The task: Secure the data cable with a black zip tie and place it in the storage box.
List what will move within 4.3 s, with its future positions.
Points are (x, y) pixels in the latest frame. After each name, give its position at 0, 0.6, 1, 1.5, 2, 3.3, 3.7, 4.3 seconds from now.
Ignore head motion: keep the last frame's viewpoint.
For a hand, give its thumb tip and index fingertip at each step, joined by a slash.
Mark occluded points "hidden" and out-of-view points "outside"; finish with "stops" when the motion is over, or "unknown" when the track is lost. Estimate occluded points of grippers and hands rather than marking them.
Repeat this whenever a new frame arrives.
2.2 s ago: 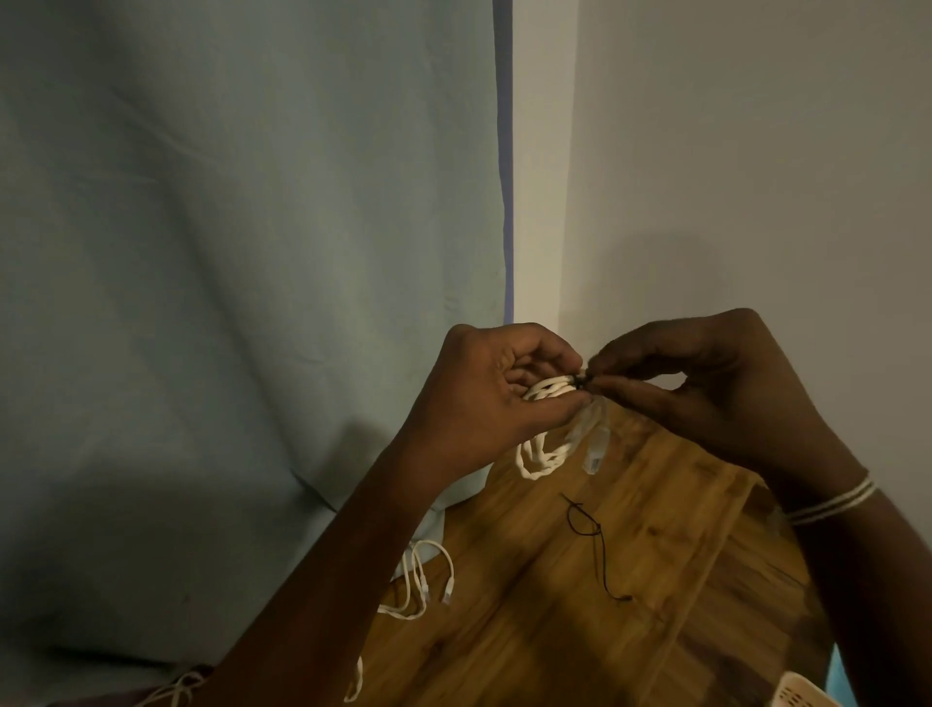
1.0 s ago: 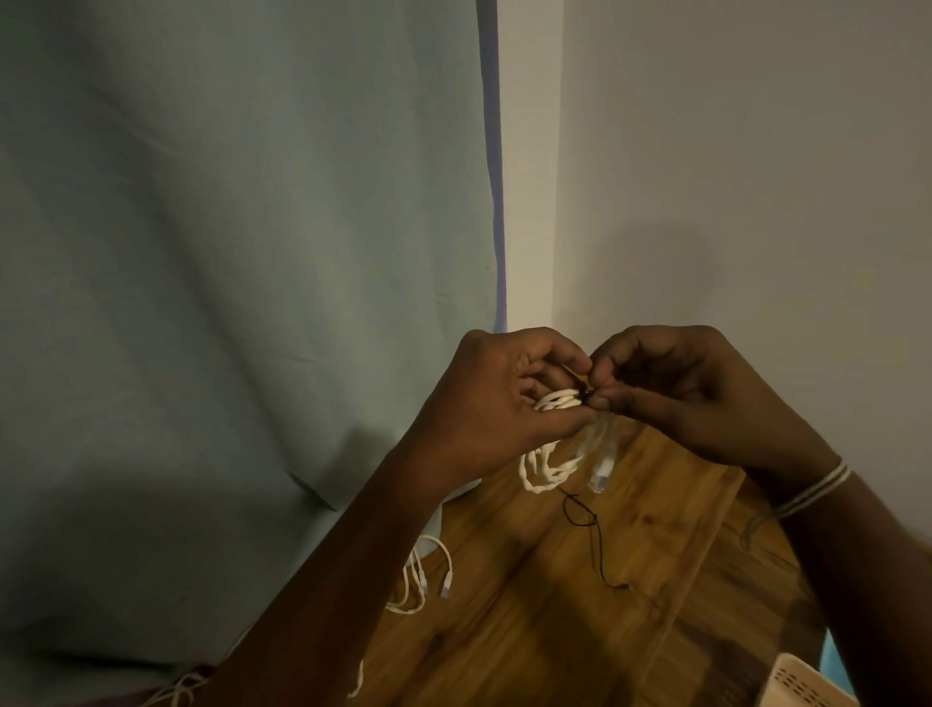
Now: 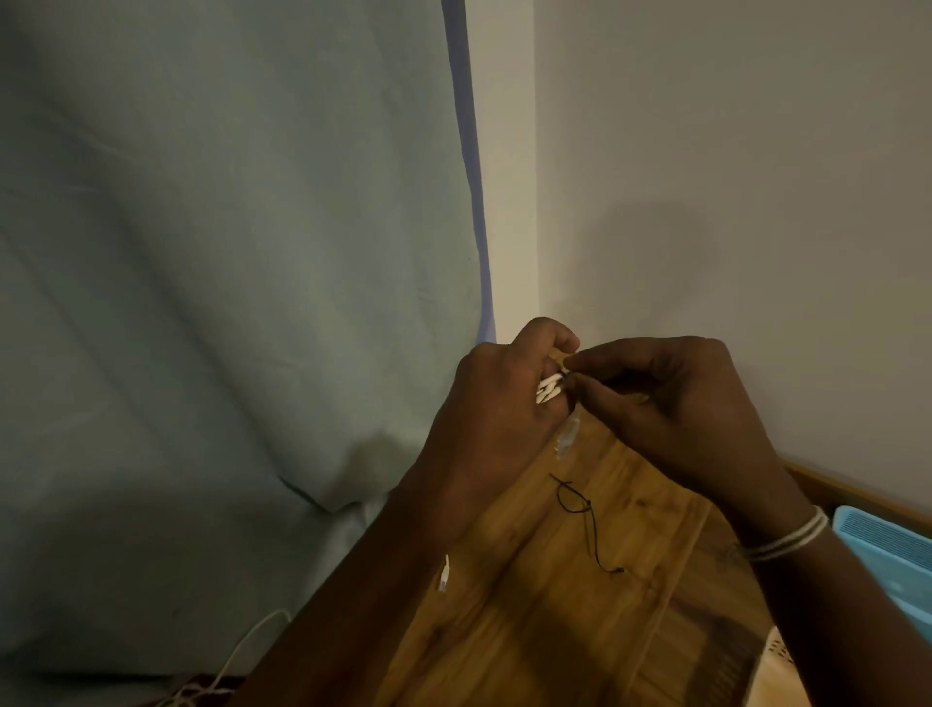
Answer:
white twisted data cable: (553, 396) (579, 378) (650, 362) (755, 347) (784, 348) outside outside outside
black zip tie: (565, 373) (592, 361) (665, 347) (774, 334) (805, 330) hidden hidden hidden
left hand: (579, 385)/(564, 336) (604, 370)/(580, 340) (676, 359)/(654, 329) (790, 346)/(769, 308) (820, 347)/(797, 308) outside outside outside
right hand: (572, 380)/(562, 355) (606, 360)/(596, 349) (684, 348)/(667, 346) (792, 334)/(788, 324) (821, 335)/(818, 317) (919, 688)/outside outside outside

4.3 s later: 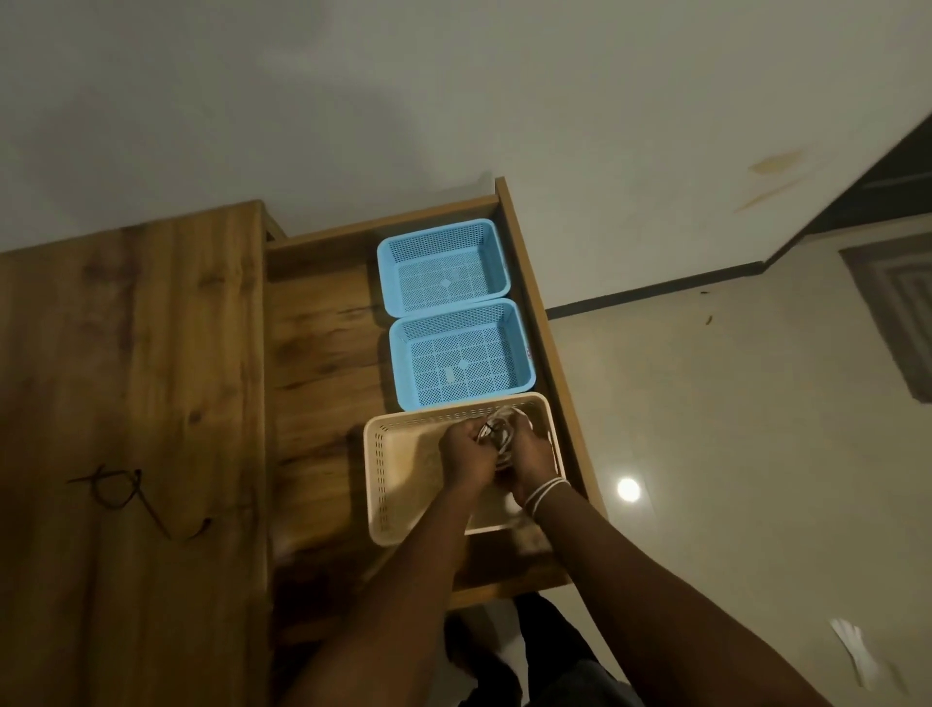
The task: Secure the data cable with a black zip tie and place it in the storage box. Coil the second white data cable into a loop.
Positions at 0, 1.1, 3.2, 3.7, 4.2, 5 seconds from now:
right hand: (505, 414)/(492, 430) (507, 436)/(505, 425) outside outside outside unknown

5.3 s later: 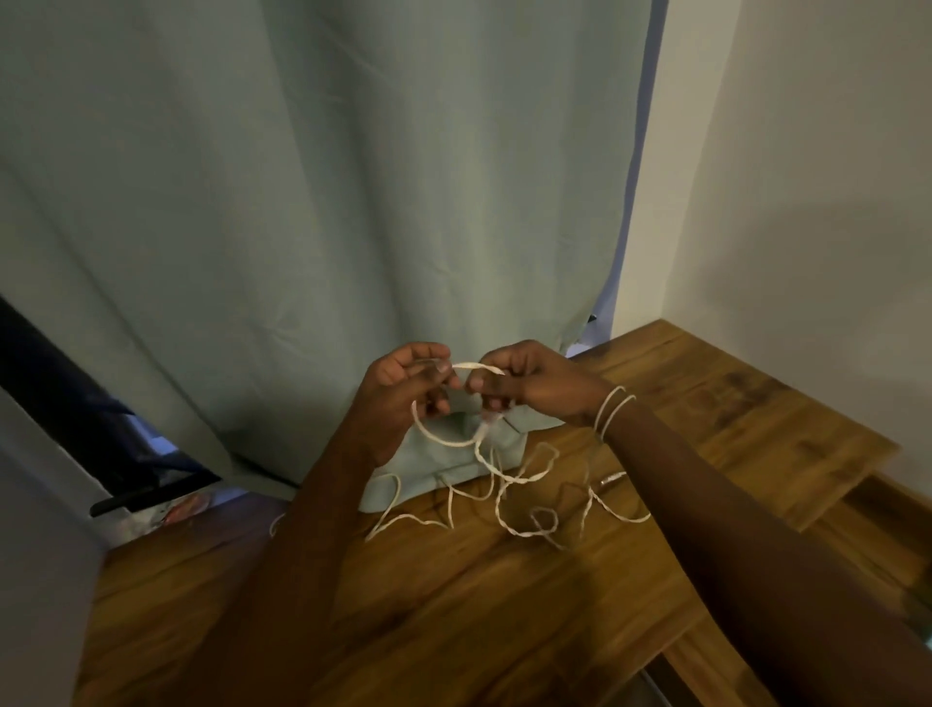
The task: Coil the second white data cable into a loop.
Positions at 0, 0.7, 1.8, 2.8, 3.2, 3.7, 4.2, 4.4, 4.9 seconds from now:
white twisted data cable: (495, 459) (509, 430) (489, 407) (440, 380) (470, 287) (425, 308) (461, 285) (407, 258) (455, 297)
left hand: (451, 372)/(450, 359) (421, 246)/(442, 231) (410, 234)/(443, 247) (426, 258)/(444, 274) (455, 296)/(475, 331) (410, 230)/(426, 215) (456, 256)/(471, 260) (374, 200)/(398, 206) (459, 282)/(481, 302)
right hand: (473, 377)/(471, 387) (453, 339)/(449, 379) (444, 372)/(437, 384) (435, 415)/(451, 451) (486, 265)/(492, 261) (463, 405)/(472, 405) (470, 271)/(464, 253) (441, 369)/(437, 392) (479, 247)/(481, 236)

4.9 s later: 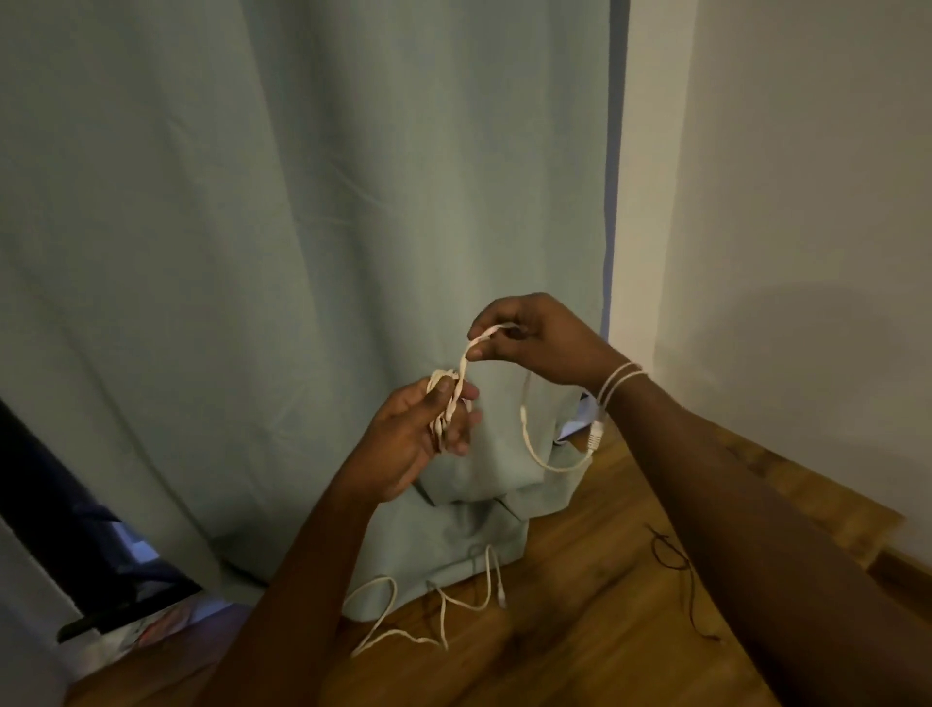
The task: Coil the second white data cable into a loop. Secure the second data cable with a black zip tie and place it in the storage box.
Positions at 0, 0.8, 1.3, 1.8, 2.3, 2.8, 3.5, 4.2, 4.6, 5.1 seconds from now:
white twisted data cable: (451, 396) (379, 379) (384, 374) (445, 398) (433, 391) (470, 434) (575, 481) (575, 481) (575, 490) (569, 484)
black zip tie: (668, 550) (668, 550) (668, 550) (668, 550) (668, 550) (668, 550) (668, 550) (638, 526) (656, 511) (652, 501)
left hand: (455, 385)/(476, 401) (377, 357)/(385, 345) (381, 347)/(388, 345) (434, 379)/(461, 384) (414, 356)/(440, 386) (469, 385)/(486, 413) (562, 451)/(568, 472) (559, 453)/(569, 472) (559, 460)/(567, 480) (553, 454)/(557, 474)
right hand: (472, 351)/(473, 339) (466, 402)/(450, 433) (457, 484)/(444, 489) (480, 339)/(471, 355) (461, 349)/(435, 387) (488, 393)/(493, 422) (682, 511)/(686, 519) (645, 533)/(647, 545) (666, 510)/(654, 508) (650, 496)/(647, 495)

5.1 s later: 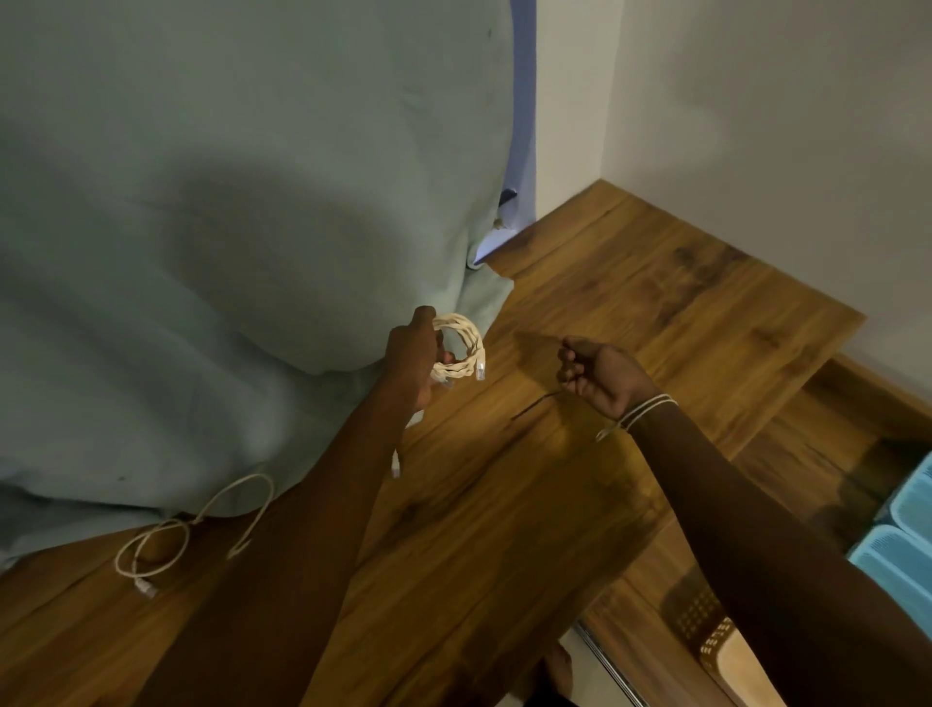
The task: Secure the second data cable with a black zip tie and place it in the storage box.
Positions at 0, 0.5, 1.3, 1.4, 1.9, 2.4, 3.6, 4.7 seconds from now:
white twisted data cable: (457, 347) (411, 341) (322, 380) (324, 383) (365, 352) (421, 351) (370, 323) (374, 341)
black zip tie: (565, 354) (410, 351) (274, 353) (274, 346) (297, 289) (406, 266) (360, 231) (359, 287)
left hand: (432, 312)/(444, 333) (389, 301)/(408, 319) (281, 351)/(313, 373) (291, 354)/(320, 372) (321, 301)/(346, 292) (388, 274)/(401, 276) (346, 220)/(369, 215) (351, 224)/(371, 218)
right hand: (567, 343)/(560, 344) (429, 338)/(416, 334) (332, 391)/(321, 368) (337, 394)/(319, 371) (342, 337)/(343, 312) (434, 291)/(448, 244) (407, 219)/(385, 183) (379, 250)/(366, 211)

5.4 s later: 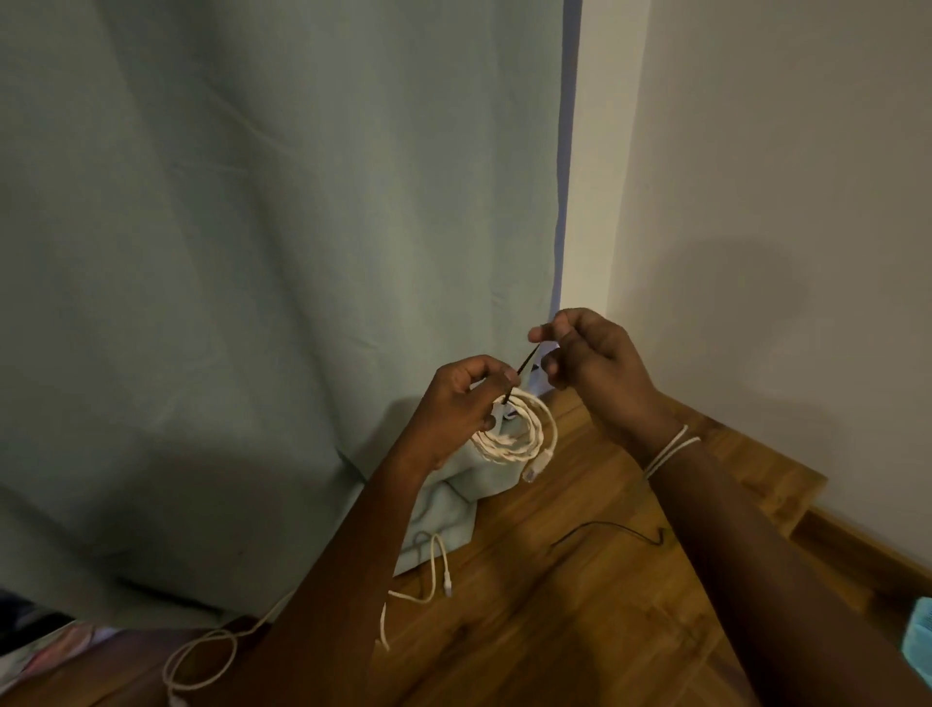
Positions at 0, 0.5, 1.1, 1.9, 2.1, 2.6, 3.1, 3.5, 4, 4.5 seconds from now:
white twisted data cable: (517, 427) (486, 431) (485, 428) (492, 443) (493, 433) (482, 418) (502, 438) (508, 442) (501, 441) (499, 431)
black zip tie: (518, 373) (514, 400) (507, 410) (502, 411) (493, 404) (483, 394) (508, 408) (514, 406) (518, 401) (519, 398)
left hand: (508, 373)/(519, 381) (507, 411)/(505, 411) (506, 419)/(510, 411) (493, 400)/(501, 397) (483, 387)/(491, 381) (492, 407)/(489, 377) (504, 412)/(515, 390) (521, 415)/(527, 389) (496, 394)/(510, 389) (513, 405)/(510, 384)
right hand: (561, 323)/(543, 335) (536, 349)/(522, 361) (501, 399)/(522, 425) (510, 406)/(501, 412) (500, 404)/(495, 406) (480, 431)/(481, 436) (515, 404)/(497, 413) (523, 387)/(506, 383) (529, 399)/(517, 399) (530, 412)/(525, 402)

